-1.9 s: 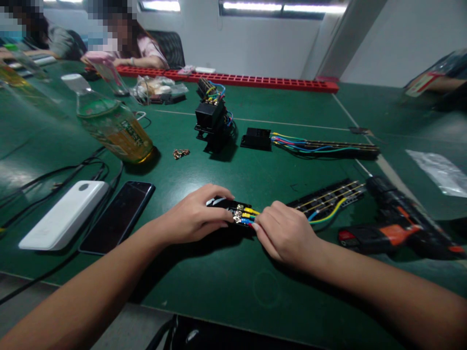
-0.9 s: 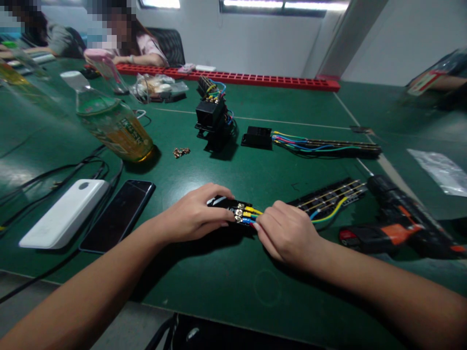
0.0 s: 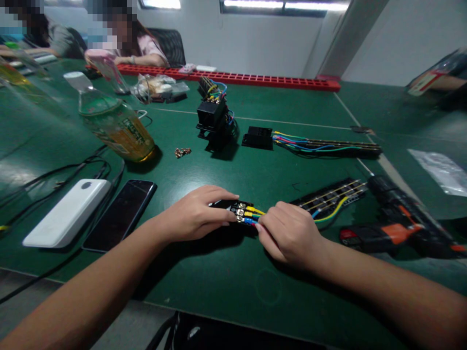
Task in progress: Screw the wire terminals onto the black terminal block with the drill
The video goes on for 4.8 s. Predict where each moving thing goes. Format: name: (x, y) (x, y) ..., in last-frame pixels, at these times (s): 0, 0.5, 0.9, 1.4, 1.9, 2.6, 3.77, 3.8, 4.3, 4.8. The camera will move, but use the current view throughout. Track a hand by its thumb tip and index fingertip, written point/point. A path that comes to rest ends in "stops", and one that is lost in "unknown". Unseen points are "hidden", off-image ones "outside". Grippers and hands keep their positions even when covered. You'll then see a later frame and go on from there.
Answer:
black and orange cordless drill: (401, 224) (401, 224) (401, 224) (401, 224) (401, 224) (401, 224) (411, 225) (414, 225) (423, 224) (412, 226)
right hand: (258, 225)/(265, 229) (256, 234)/(263, 237) (252, 256)/(260, 259) (246, 289)/(263, 296) (273, 282)/(287, 287) (348, 258)/(344, 259) (362, 244)/(386, 218) (365, 244)/(389, 218) (458, 245)/(466, 236) (429, 223)/(409, 222)

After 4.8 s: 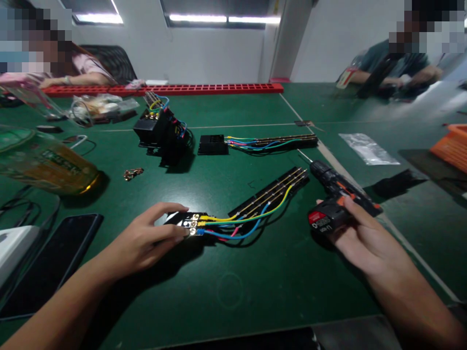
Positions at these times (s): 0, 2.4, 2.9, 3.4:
black and orange cordless drill: (340, 199) hidden (333, 135) (294, 178)
black terminal block with colored wires: (190, 224) (180, 229) stops
left hand: (175, 232)/(186, 234) (169, 242)/(182, 238) (168, 243)/(181, 241) (170, 245)/(181, 244)

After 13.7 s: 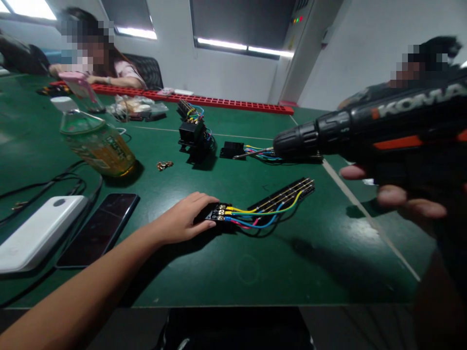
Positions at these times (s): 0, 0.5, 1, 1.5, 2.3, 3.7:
black and orange cordless drill: hidden (371, 191) (330, 204) (319, 217) (321, 212) (340, 211)

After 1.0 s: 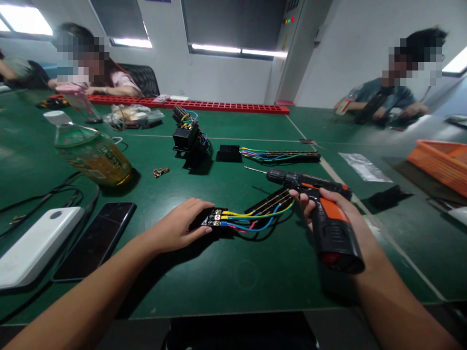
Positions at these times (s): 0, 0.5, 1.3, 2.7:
black and orange cordless drill: (326, 204) (316, 218) (318, 212) (338, 210)
right hand: (313, 195)/(294, 190) (306, 207)/(294, 204) (317, 209)/(308, 207) (350, 211)/(334, 202)

